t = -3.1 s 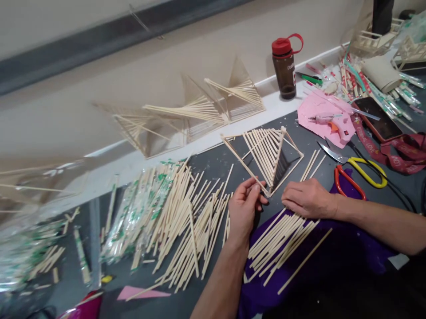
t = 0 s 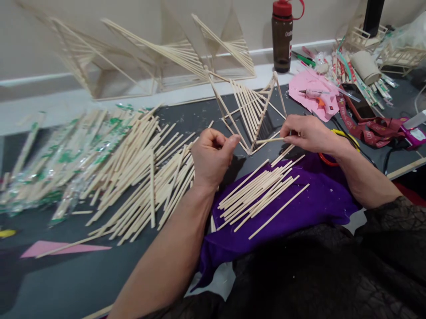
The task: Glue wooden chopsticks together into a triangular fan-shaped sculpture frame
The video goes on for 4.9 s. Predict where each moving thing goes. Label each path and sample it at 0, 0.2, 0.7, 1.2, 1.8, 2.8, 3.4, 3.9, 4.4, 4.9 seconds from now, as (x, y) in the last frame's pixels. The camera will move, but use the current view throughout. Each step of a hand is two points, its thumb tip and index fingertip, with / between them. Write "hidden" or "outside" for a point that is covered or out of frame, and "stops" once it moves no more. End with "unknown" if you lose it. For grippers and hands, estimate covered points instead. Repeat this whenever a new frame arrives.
wooden chopstick: (276, 139) (286, 113) (304, 93) (288, 112) (281, 145) (282, 136) (309, 99) (308, 99) (308, 98) (300, 106)
left hand: (237, 137)/(223, 145) (243, 141)/(237, 144) (259, 155)/(258, 157) (251, 148)/(249, 151) (235, 144)/(236, 149) (253, 163)/(251, 170) (275, 153)/(275, 156) (281, 154)/(279, 157) (282, 154)/(281, 156) (253, 148)/(258, 149)
right hand: (286, 139)/(284, 141) (285, 119)/(286, 120) (298, 92)/(296, 92) (282, 113)/(289, 119) (276, 142)/(275, 148) (276, 131)/(277, 135) (304, 84)/(304, 101) (303, 87)/(301, 100) (305, 83)/(303, 98) (295, 107)/(299, 108)

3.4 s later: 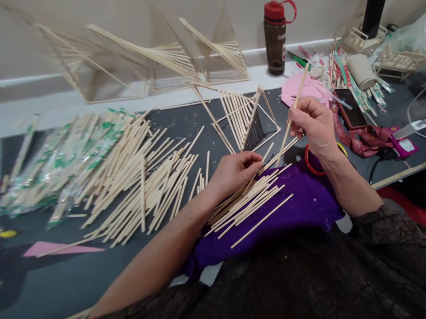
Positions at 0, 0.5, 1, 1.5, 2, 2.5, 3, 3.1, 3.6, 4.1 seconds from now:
wooden chopstick: (293, 115) (293, 114) (294, 113) (279, 123) (264, 142) (261, 142) (263, 148) (264, 147) (261, 151) (252, 155)
wooden chopstick: hidden hidden hidden hidden (209, 176) (209, 176) (209, 176) (209, 176) (211, 172) (156, 156)
left hand: (262, 164)/(262, 165) (267, 166)/(266, 168) (271, 162)/(270, 164) (237, 162)/(244, 161) (174, 234)/(169, 245) (202, 228)/(197, 226) (171, 187)/(181, 189) (147, 188)/(160, 184) (212, 190)/(209, 193) (160, 164)/(168, 166)
right hand: (286, 103)/(290, 115) (287, 103)/(288, 113) (288, 101)/(289, 112) (278, 124)/(282, 125) (267, 144)/(267, 142) (265, 147)/(264, 144) (265, 151)/(264, 147) (266, 151)/(265, 148) (262, 155)/(263, 152) (257, 159)/(254, 159)

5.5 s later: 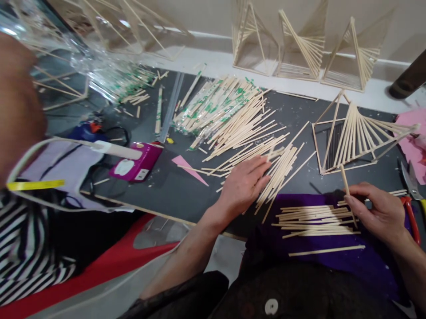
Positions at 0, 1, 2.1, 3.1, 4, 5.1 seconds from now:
wooden chopstick: (349, 195) (345, 196) (336, 207) stops
wooden chopstick: hidden (226, 100) (372, 165) (348, 126) (360, 124) (338, 130)
left hand: (268, 176)/(271, 164) (234, 111)/(231, 109) (381, 168)/(361, 165) (336, 167)/(319, 170) (338, 169)/(334, 162) (330, 170)/(325, 171)
right hand: (348, 195)/(343, 194) (346, 197)/(341, 197) (386, 104)/(393, 115) (372, 78)/(369, 87) (379, 73)/(391, 78) (353, 94)/(351, 97)

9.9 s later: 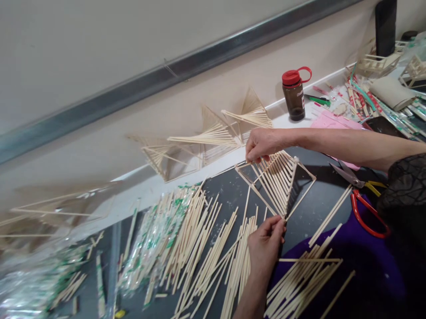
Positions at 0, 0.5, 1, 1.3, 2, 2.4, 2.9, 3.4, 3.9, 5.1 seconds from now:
wooden chopstick: (266, 189) (267, 189) (267, 186) (266, 186) (268, 188) (268, 187) (270, 198) (258, 210) (280, 201) (290, 205)
pink hot glue gun: hidden hidden hidden hidden hidden hidden hidden hidden (370, 157) (346, 141)
left hand: (283, 219)/(283, 220) (284, 219)/(285, 219) (285, 218)/(285, 217) (285, 218)/(285, 216) (285, 218)/(287, 218) (284, 218)/(286, 217) (290, 231)/(287, 225) (295, 243)/(294, 243) (306, 247)/(299, 232) (302, 242)/(301, 232)
right hand: (254, 161)/(256, 165) (253, 161)/(255, 166) (253, 160)/(255, 165) (254, 159)/(256, 165) (256, 160)/(253, 164) (257, 160)/(252, 164) (255, 166)/(262, 171) (312, 227)/(314, 231) (421, 168)/(415, 172) (356, 149)/(361, 155)

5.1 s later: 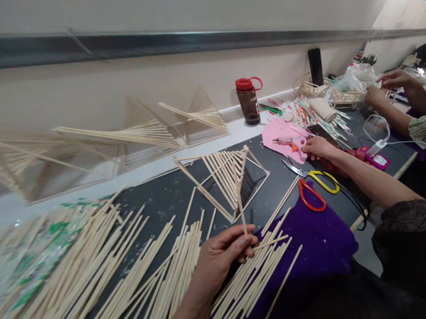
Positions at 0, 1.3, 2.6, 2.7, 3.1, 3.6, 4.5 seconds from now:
wooden chopstick: (240, 202) (232, 218) (241, 209) stops
pink hot glue gun: (294, 144) (269, 149) (263, 157) (263, 158) (264, 158) (265, 157) (269, 157)
right hand: (302, 150)/(305, 155) (270, 179)/(264, 173) (267, 174)/(275, 182) (267, 175)/(275, 183) (268, 177)/(278, 184) (269, 175)/(276, 180) (272, 175)/(284, 180)

